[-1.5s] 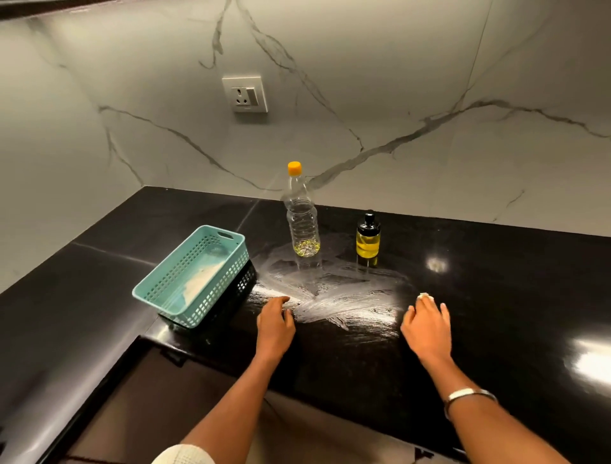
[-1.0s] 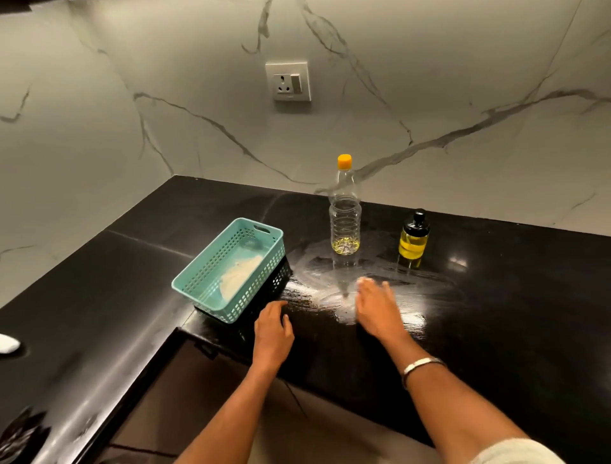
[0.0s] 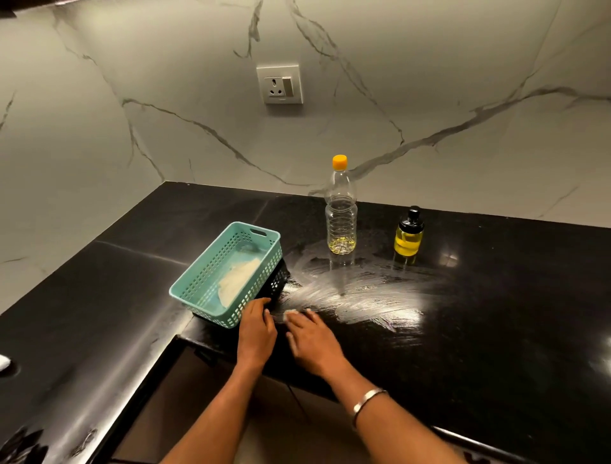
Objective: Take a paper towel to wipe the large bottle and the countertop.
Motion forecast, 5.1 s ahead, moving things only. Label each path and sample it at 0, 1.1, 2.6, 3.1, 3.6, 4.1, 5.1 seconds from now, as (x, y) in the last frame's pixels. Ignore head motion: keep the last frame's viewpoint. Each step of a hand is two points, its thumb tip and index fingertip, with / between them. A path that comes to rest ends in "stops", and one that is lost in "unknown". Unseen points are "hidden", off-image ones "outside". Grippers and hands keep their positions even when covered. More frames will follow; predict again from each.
crumpled white paper towel: (290, 315) (401, 280) (377, 322) (384, 296) (346, 306) (330, 259) (297, 281)
left hand: (265, 311)/(268, 300) (294, 307)/(297, 294) (291, 336)/(291, 320) (271, 331)/(273, 315) (269, 313)/(271, 300) (268, 309)/(271, 295) (265, 331)/(269, 315)
right hand: (291, 332)/(289, 318) (378, 289)/(394, 277) (358, 337)/(372, 326) (371, 306)/(382, 296) (348, 312)/(346, 310) (318, 269)/(328, 255) (293, 300)/(295, 278)

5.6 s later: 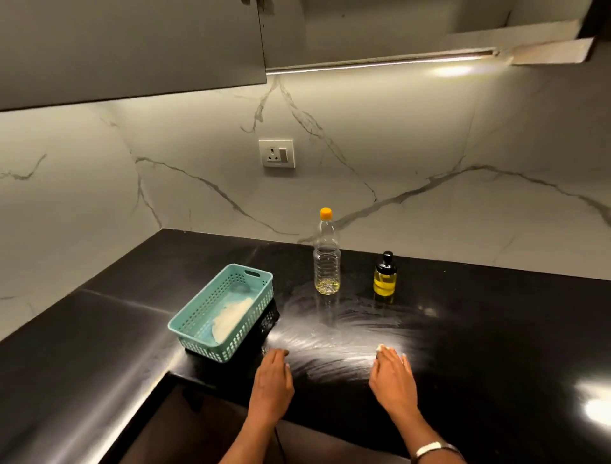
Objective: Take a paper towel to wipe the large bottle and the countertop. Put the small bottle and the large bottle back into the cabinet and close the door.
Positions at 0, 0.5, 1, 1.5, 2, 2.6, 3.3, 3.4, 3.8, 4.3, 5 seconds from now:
crumpled white paper towel: (382, 348) (343, 385) (375, 397) (424, 405) outside outside hidden hidden hidden hidden hidden
left hand: (286, 361)/(289, 351) (294, 373)/(296, 361) (340, 377)/(342, 363) (391, 384)/(394, 371) outside outside outside outside (555, 414)/(560, 393) (391, 321)/(395, 309) (372, 289)/(376, 291)
right hand: (376, 367)/(376, 368) (343, 412)/(336, 403) (385, 423)/(372, 402) (425, 424)/(414, 416) outside outside outside outside (597, 412)/(588, 398) (410, 315)/(407, 306) (383, 288)/(400, 273)

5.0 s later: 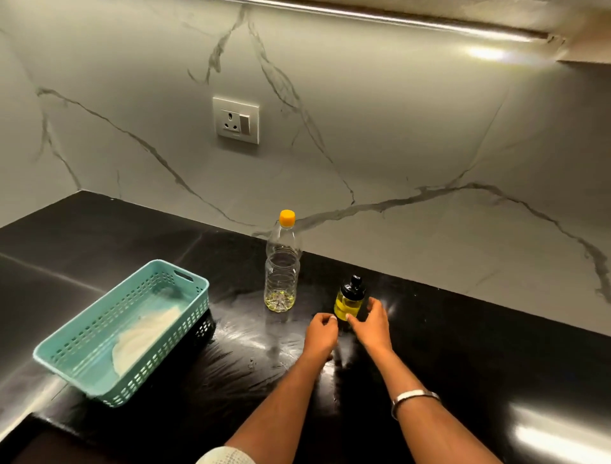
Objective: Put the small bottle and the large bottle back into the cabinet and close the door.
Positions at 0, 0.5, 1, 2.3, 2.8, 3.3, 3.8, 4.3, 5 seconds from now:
small oil bottle with black cap: (349, 299) (350, 299) (357, 307) outside outside outside outside outside outside
left hand: (333, 318)/(337, 320) (322, 312)/(326, 314) (329, 317)/(332, 315) outside outside outside outside outside (300, 31)/outside
right hand: (346, 318)/(368, 299) (334, 305)/(355, 295) (339, 312)/(361, 301) outside outside outside outside outside (337, 42)/outside

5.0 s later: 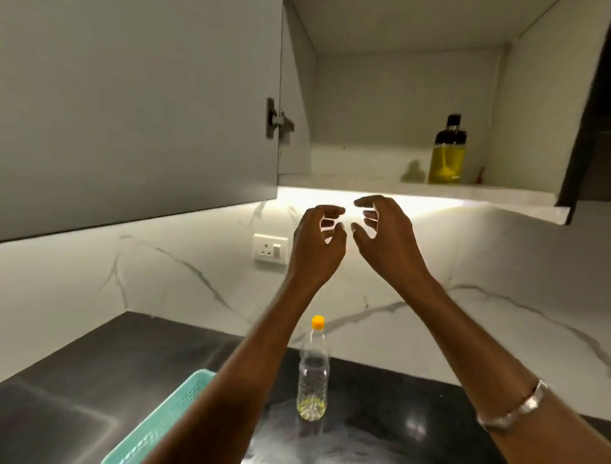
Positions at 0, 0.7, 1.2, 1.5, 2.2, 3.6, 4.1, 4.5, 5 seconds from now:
large clear bottle with orange cap: (314, 369) (314, 369) (321, 365) (335, 361) (383, 232) (404, 96) (408, 91) (411, 33) (411, 33)
left hand: (336, 223)/(341, 209) (294, 385)/(299, 385) (306, 381)/(310, 378) (317, 379)/(319, 373) (348, 277)/(356, 280) (369, 162)/(354, 157) (366, 168)/(351, 161) (361, 160)/(345, 144) (376, 143)/(363, 106)
right hand: (354, 225)/(357, 202) (323, 379)/(337, 365) (310, 393)/(328, 365) (318, 387)/(341, 362) (357, 259)/(393, 232) (358, 139)/(387, 125) (357, 154)/(389, 138) (378, 157)/(395, 141) (378, 151)/(386, 121)

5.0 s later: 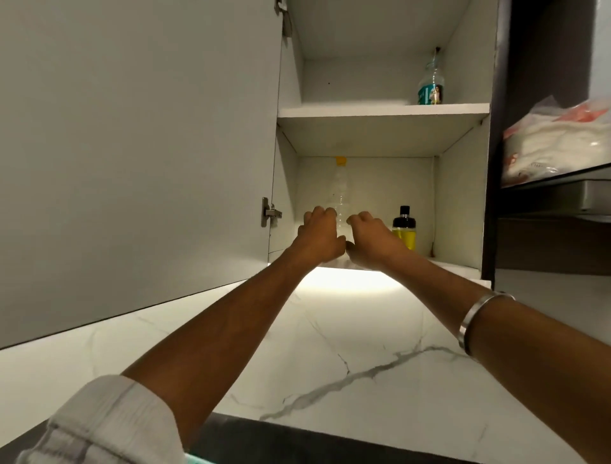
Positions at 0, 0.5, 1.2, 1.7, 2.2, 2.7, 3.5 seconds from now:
brown cabinet door with posted sheet: (136, 153) (136, 153) (192, 97) (269, 111) (343, 117) (366, 129) (364, 132)
left hand: (344, 236)/(333, 209) (244, 246)/(234, 200) outside (307, 89)/(275, 44) (487, 245)/(468, 217) (389, 262)/(383, 236) (380, 253)/(378, 227)
right hand: (346, 242)/(350, 220) (323, 250)/(319, 210) (326, 221)/(323, 171) (443, 102)/(423, 43) (492, 249)/(494, 198) (516, 253)/(500, 221) (478, 264)/(470, 224)

